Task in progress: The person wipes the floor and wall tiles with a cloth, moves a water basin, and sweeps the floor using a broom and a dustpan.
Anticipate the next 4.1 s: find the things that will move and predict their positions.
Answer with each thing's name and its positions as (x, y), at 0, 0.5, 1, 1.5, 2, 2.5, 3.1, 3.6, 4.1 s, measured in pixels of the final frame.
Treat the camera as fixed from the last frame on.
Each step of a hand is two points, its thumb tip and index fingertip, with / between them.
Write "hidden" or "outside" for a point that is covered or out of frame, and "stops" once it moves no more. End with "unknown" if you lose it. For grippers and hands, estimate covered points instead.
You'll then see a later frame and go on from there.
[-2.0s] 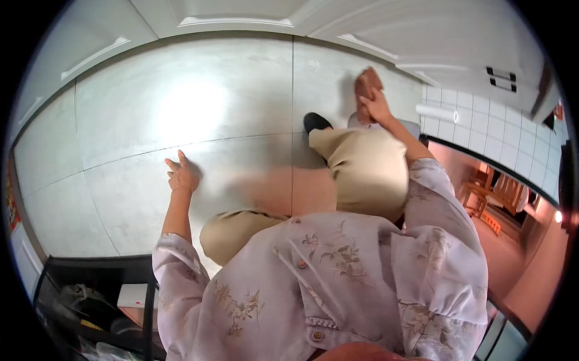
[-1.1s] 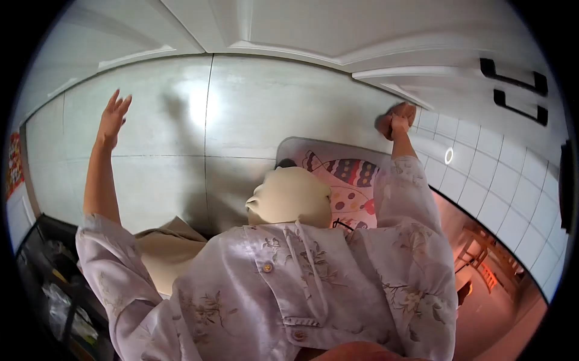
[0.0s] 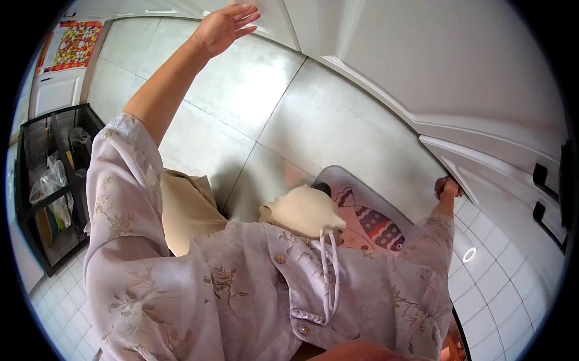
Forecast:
brown cloth: (446, 187) (393, 132) (430, 173) (319, 76) (402, 144) (402, 147) (300, 94) (327, 79) (329, 74)
left hand: (243, 4)/(252, 5) (239, 8)/(235, 6) (219, 28)/(222, 20) (220, 51)/(223, 43) (237, 56)/(239, 50) (248, 51)/(250, 44) (207, 67)/(208, 62) (171, 135)/(168, 126) (179, 134)/(166, 124)
right hand: (450, 174)/(447, 173) (384, 122)/(392, 122) (425, 173)/(429, 166) (325, 95)/(324, 83) (399, 129)/(400, 133) (397, 150)/(400, 144) (304, 114)/(301, 102) (332, 92)/(334, 77) (325, 80)/(334, 69)

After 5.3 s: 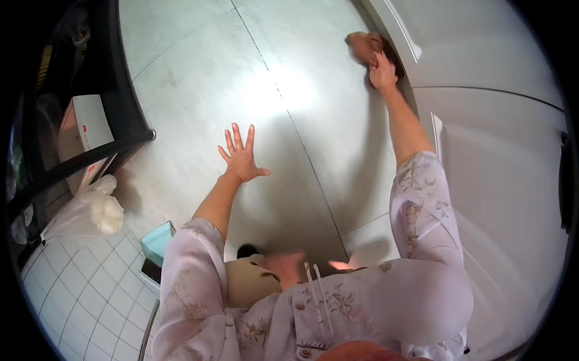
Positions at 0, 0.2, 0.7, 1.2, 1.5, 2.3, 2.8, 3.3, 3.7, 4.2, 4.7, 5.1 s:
brown cloth: (369, 51) (366, 38) (334, 107) (397, 197) (322, 152) (272, 119) (175, 170) (171, 144) (167, 122) (145, 65) (163, 125) (159, 91)
right hand: (372, 66)/(373, 51) (369, 49)/(372, 37) (344, 130)/(335, 115) (387, 198)/(394, 191) (322, 170)/(324, 155) (276, 143)/(275, 124) (199, 178)/(182, 171) (190, 157)/(172, 147) (173, 137)/(161, 131) (147, 67)/(146, 60) (170, 147)/(159, 136) (156, 114)/(148, 102)

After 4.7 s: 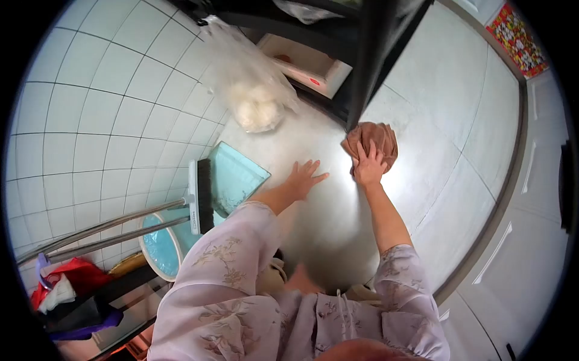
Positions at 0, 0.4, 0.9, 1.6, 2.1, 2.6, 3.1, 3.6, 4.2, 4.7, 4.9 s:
brown cloth: (371, 144) (391, 125) (384, 138) (382, 126) (395, 114) (403, 130) (406, 139) (392, 112) (356, 161) (310, 128) (314, 128)
right hand: (354, 158)/(358, 142) (369, 127)/(374, 112) (365, 142)/(369, 127) (367, 139)/(366, 124) (384, 128)/(389, 107) (413, 131)/(405, 125) (407, 140)/(409, 131) (377, 117)/(382, 105) (344, 177)/(347, 160) (300, 132)/(297, 114) (309, 139)/(307, 121)

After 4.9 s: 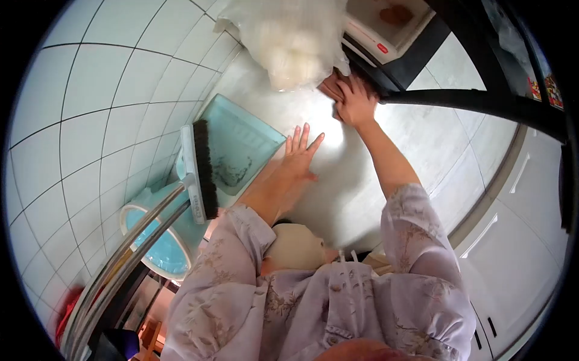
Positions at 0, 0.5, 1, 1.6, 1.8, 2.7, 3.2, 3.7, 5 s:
brown cloth: (347, 90) (292, 75) (240, 67) (312, 93) (263, 60) (240, 63) (261, 56) (319, 99) (320, 100)
right hand: (340, 102)/(339, 81) (297, 82)/(297, 69) (246, 87)/(238, 75) (297, 93)/(298, 77) (266, 73)/(270, 59) (243, 77)/(240, 64) (268, 65)/(269, 52) (308, 108)/(312, 93) (305, 110)/(312, 96)

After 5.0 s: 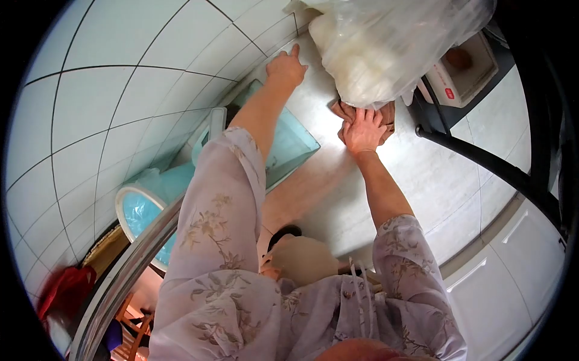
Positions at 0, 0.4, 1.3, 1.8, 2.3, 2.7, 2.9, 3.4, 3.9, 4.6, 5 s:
brown cloth: (365, 117) (363, 116) (308, 30) (395, 125) (398, 134) (395, 154) (372, 129) (354, 176) (405, 185) (389, 116) (428, 170)
left hand: (306, 70)/(295, 47) (332, 138)/(309, 91) (332, 145)/(311, 90) (333, 145)/(313, 91) (333, 144)/(313, 90) (333, 144)/(313, 91) (333, 143)/(314, 91) (335, 140)/(315, 90) (339, 162)/(342, 126) (349, 190)/(355, 139) (348, 189)/(354, 138)
right hand: (347, 123)/(358, 111) (348, 123)/(358, 109) (345, 80)/(348, 62) (377, 126)/(387, 110) (386, 146)/(395, 129) (385, 167)/(391, 152) (359, 145)/(359, 126) (355, 192)/(348, 178) (396, 196)/(401, 182) (377, 119)/(380, 98) (417, 182)/(426, 166)

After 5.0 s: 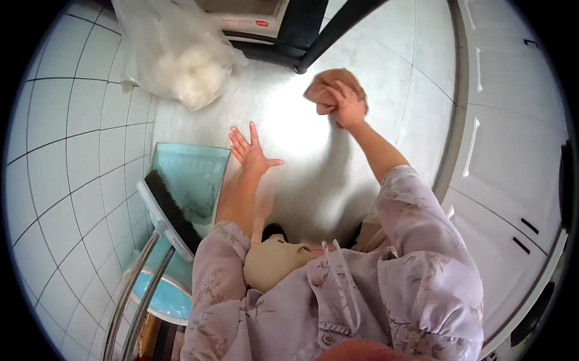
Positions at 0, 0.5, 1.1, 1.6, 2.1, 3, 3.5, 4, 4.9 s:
brown cloth: (335, 90) (334, 84) (342, 42) (342, 111) (408, 91) (393, 113) (373, 156) (393, 67) (403, 94)
left hand: (281, 163)/(248, 123) (293, 148)/(278, 106) (307, 144)/(280, 102) stops
right hand: (335, 108)/(330, 89) (322, 97)/(320, 79) (330, 43)/(326, 30) (338, 124)/(329, 112) (417, 90)/(410, 82) (388, 117)/(395, 106) (369, 173)/(363, 157) (394, 70)/(395, 58) (404, 87)/(408, 78)

